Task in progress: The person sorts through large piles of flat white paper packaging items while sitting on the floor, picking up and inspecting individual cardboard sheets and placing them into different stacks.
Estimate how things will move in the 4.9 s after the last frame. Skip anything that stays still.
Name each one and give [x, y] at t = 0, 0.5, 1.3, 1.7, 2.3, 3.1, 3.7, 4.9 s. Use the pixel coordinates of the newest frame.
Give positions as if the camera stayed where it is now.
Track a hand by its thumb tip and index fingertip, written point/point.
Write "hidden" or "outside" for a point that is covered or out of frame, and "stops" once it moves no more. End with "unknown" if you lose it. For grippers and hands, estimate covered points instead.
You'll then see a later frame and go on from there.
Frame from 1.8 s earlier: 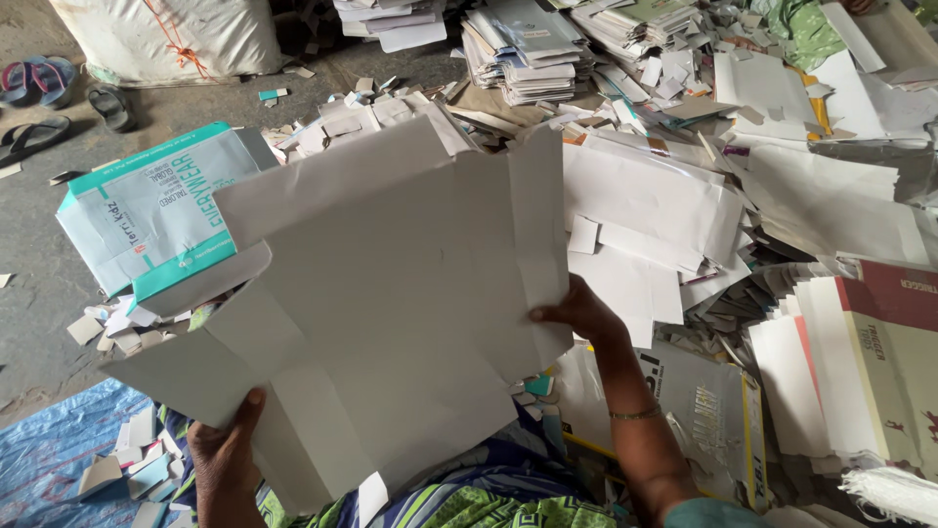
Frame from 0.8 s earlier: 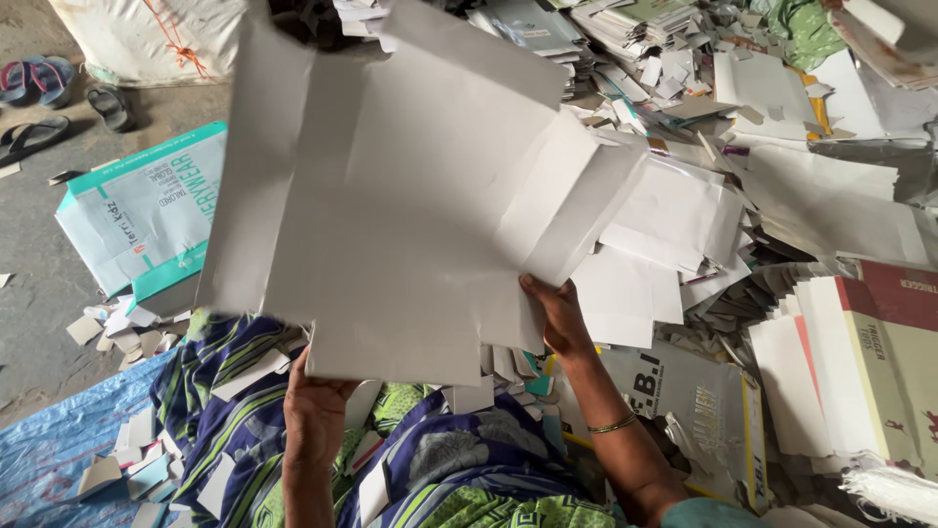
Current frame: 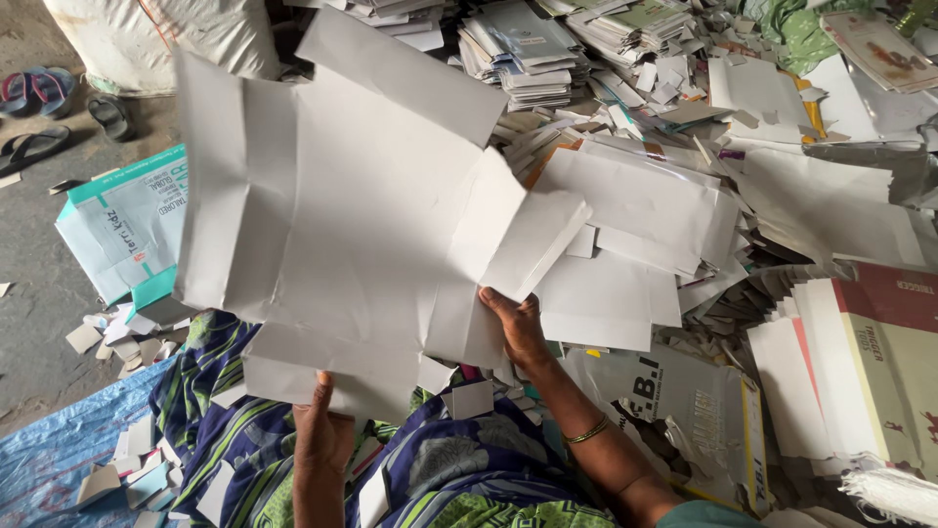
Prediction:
white die-cut cardboard sheet: [374, 220] [205, 327] outside outside outside stops
glossy white die-cut cardboard sheet with grey back: [608, 293] [608, 293] [608, 293] [608, 293] [608, 293] [585, 287] [574, 322] [558, 355]
left hand: [322, 378]/[324, 361] [213, 437]/[202, 426] outside outside outside [258, 477]/[262, 457] [248, 491]/[251, 468] [232, 494]/[238, 469]
right hand: [486, 295]/[484, 294] [460, 308]/[456, 274] [442, 359]/[428, 337] [449, 361]/[437, 339] [412, 368]/[399, 344] [564, 354]/[563, 297] [535, 381]/[531, 371] [683, 278]/[722, 265]

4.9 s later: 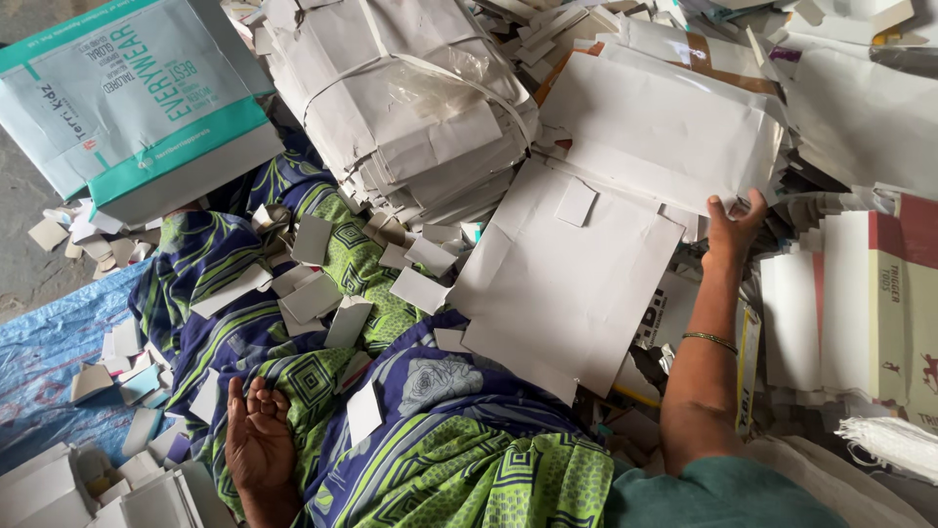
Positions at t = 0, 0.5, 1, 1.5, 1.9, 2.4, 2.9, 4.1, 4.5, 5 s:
glossy white die-cut cardboard sheet with grey back: [564, 279] [564, 279] [564, 279] [564, 279] [565, 280] [600, 196] [479, 173] [399, 197] [408, 240] [382, 227]
left hand: [231, 404]/[236, 380] [231, 405]/[235, 382] [228, 404]/[233, 381] [232, 407]/[235, 383] [225, 413]/[227, 387] [241, 402]/[246, 376] [291, 313]/[275, 275] [286, 291]/[281, 264] [275, 302]/[285, 277] [231, 333]/[215, 274]
right hand: [710, 196]/[756, 182] [689, 212]/[715, 189] [642, 241]/[695, 194] [567, 236]/[559, 212] [492, 252]/[474, 242] [611, 147]/[604, 122] [579, 162]/[596, 156] [490, 235]/[492, 223] [509, 249]/[507, 234] [498, 242]/[496, 208]

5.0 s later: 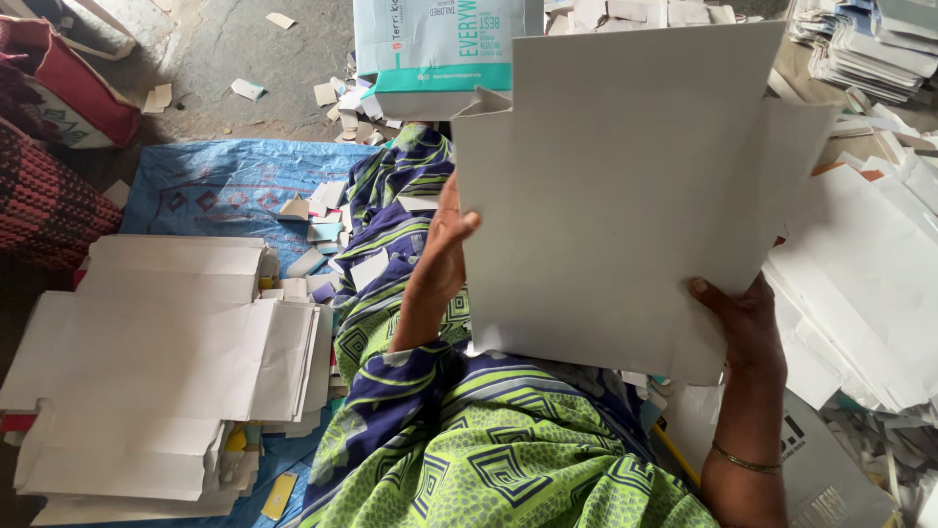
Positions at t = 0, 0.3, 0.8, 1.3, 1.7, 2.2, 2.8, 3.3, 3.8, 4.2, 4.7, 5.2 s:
glossy white die-cut cardboard sheet with grey back: [616, 213] [615, 219] [630, 210] [639, 225] [647, 231] [604, 195] [544, 199] [494, 226] [499, 223] [512, 215] [566, 178] [663, 90]
small cardboard scrap: hidden hidden hidden hidden hidden hidden hidden [438, 282] [438, 282] [446, 278] [338, 256] hidden
left hand: [476, 222]/[477, 178] [469, 206]/[464, 176] [463, 160]/[451, 144] [444, 173]/[436, 158] [443, 172]/[439, 164] [405, 174]/[399, 165] [381, 165]/[381, 169] [349, 288]/[376, 256] [381, 233]/[387, 208] [462, 279]/[442, 256] [315, 237]/[317, 241] [465, 260]/[465, 246]
right hand: [695, 282]/[708, 255] [707, 282]/[711, 271] [708, 294]/[713, 282] [808, 337]/[747, 294] [765, 340]/[755, 312] [743, 279]/[787, 262] [699, 226]/[698, 218] [610, 269]/[627, 248] [590, 268]/[591, 259] [590, 263]/[591, 253] [626, 249]/[634, 226] [679, 213]/[696, 198]

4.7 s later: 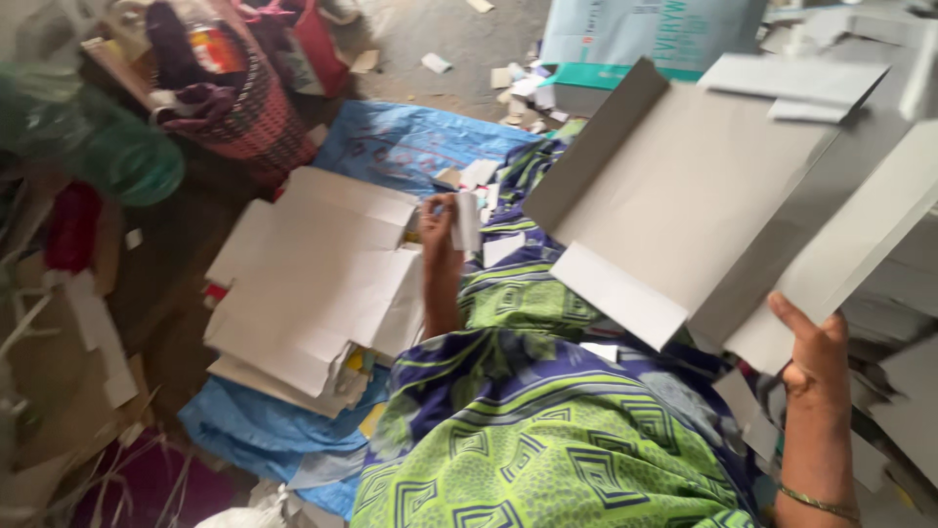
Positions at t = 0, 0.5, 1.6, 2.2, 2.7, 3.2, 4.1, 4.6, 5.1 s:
glossy white die-cut cardboard sheet with grey back: [725, 205] [894, 134] [739, 176] [701, 171] [843, 144] [796, 152] [810, 169] [871, 165] [609, 276]
left hand: [451, 200]/[451, 204] [592, 260]/[595, 246] outside unknown
right hand: [772, 299]/[788, 277] [863, 277]/[894, 266] [862, 330]/[868, 321] [865, 285]/[868, 280] [903, 267]/[925, 257] [788, 284]/[808, 269] [858, 295]/[871, 273] [861, 310]/[892, 291] [763, 340]/[736, 328]

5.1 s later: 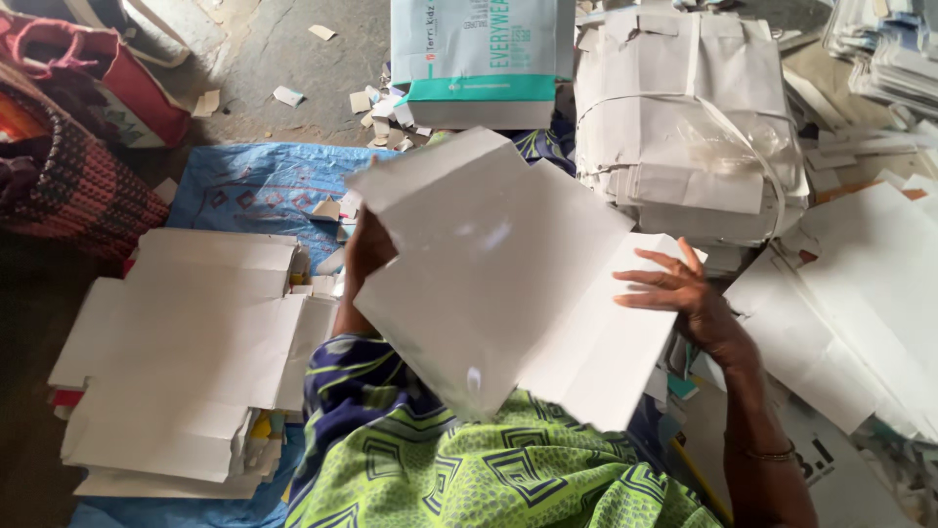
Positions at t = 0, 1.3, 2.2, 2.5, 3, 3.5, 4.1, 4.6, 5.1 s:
glossy white die-cut cardboard sheet with grey back: [506, 279] [526, 142] [554, 198] [558, 224] [584, 252] [602, 224] [607, 224] [629, 184] [602, 161]
left hand: [373, 186]/[415, 180] [301, 230]/[320, 193] [371, 216]/[368, 206] [307, 203]/[352, 186] [455, 206]/[491, 27] [505, 135]/[496, 85] [512, 91]/[545, 88] [431, 139]/[380, 76] [446, 210]/[442, 190]
right hand: [643, 303]/[621, 299] [692, 181]/[658, 177] [669, 266]/[689, 238] [717, 258]/[728, 247] [726, 275]/[735, 267] [728, 253]/[740, 248] [729, 256]/[745, 241] [771, 238]/[785, 230] [806, 229]/[792, 194]

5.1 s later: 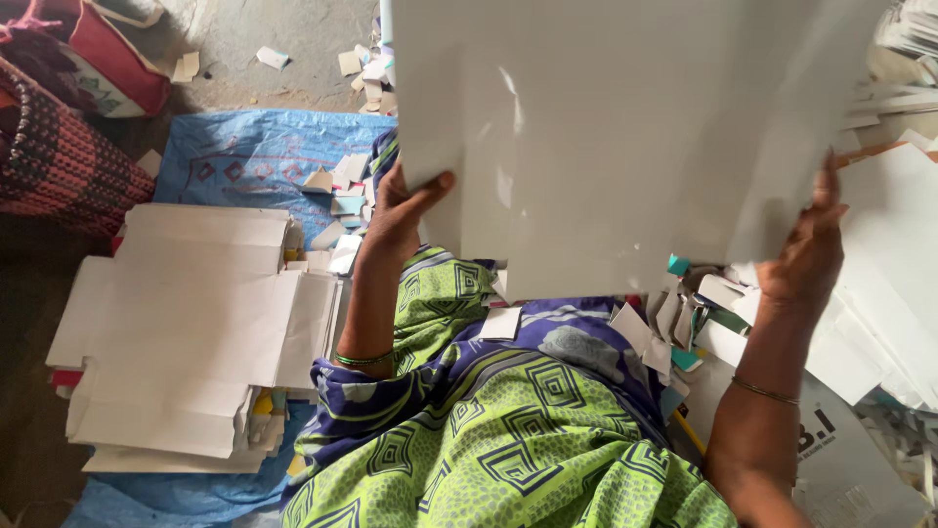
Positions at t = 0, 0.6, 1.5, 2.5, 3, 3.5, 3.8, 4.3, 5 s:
glossy white die-cut cardboard sheet with grey back: [616, 125] [467, 164] [462, 188] [613, 144] [586, 161] [571, 85] [557, 138] [529, 134] [267, 230]
left hand: [447, 179]/[442, 157] [388, 209]/[383, 193] [382, 257]/[380, 245] [364, 209]/[374, 188] [376, 182]/[376, 161] [291, 216]/[271, 139] [283, 262]/[295, 188] [333, 251]/[349, 220] [37, 333]/outside
right hand: [833, 200]/[819, 161] [591, 237]/[585, 210] [549, 287]/[568, 225] [899, 32]/outside [783, 30]/outside [714, 72]/[719, 54] [674, 101]/[678, 87] [619, 140]/[623, 132] [455, 191]/[458, 191]

